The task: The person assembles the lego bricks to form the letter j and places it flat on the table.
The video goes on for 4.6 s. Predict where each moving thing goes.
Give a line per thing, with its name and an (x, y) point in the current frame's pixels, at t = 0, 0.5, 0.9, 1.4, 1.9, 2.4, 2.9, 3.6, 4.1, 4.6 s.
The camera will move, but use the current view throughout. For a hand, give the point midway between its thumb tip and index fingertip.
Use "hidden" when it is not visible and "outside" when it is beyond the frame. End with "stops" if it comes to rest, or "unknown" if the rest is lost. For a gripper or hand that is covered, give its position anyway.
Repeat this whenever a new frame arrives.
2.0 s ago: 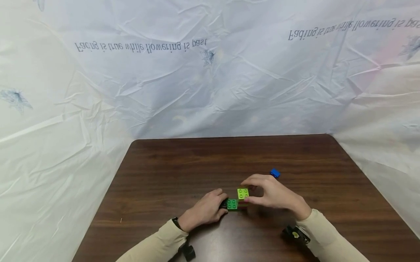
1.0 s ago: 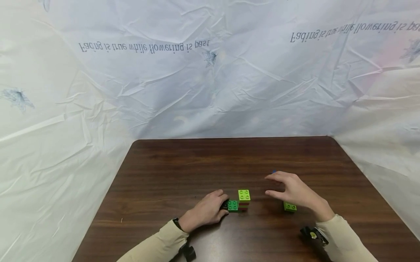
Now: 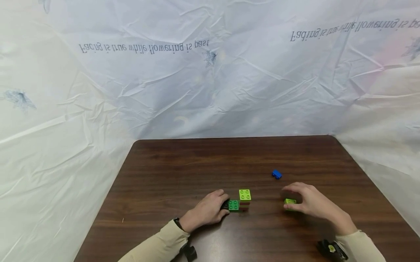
lime green square brick: (290, 203) (290, 204) (290, 204) (289, 203) (281, 193) (269, 184) (257, 180) (247, 184) (245, 188) (245, 191)
right hand: (286, 200) (289, 205) (290, 207) (291, 206) (281, 195) (268, 187) (256, 183) (247, 188) (243, 192) (243, 196)

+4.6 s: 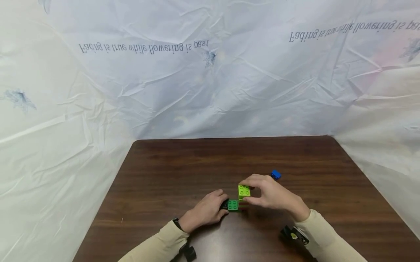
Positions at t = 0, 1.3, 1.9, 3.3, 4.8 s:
lime green square brick: (244, 191) (245, 192) (245, 192) (245, 193) (243, 179)
right hand: (242, 196) (244, 196) (245, 195) (244, 196) (241, 182)

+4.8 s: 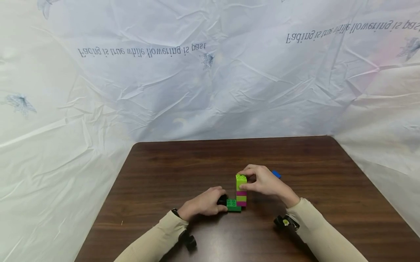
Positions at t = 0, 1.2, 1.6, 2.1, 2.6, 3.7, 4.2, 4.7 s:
green, black, pink and lime brick assembly: (240, 201) (239, 197) (239, 196) (239, 196) (238, 193) (237, 190) stops
lime green square brick: (241, 180) (241, 174) (241, 174) (240, 173) stops
left hand: (229, 206) (228, 203) (229, 201) (229, 200) (228, 198) stops
right hand: (239, 183) (242, 177) (243, 178) (241, 177) (239, 175) (238, 174) (238, 174) (251, 167)

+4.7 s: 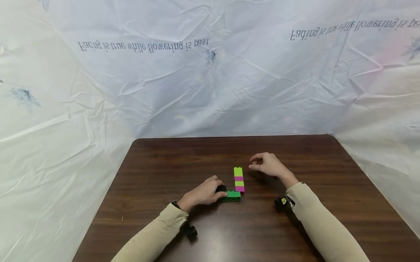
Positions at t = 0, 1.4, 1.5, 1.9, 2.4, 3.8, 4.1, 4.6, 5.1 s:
small blue brick: hidden (275, 174) (275, 174) (274, 175) (272, 174) (255, 165) (251, 163) (243, 159) hidden
right hand: (252, 165) (274, 173) (274, 173) (274, 174) (275, 175) (258, 165) (254, 163) (246, 161) unknown

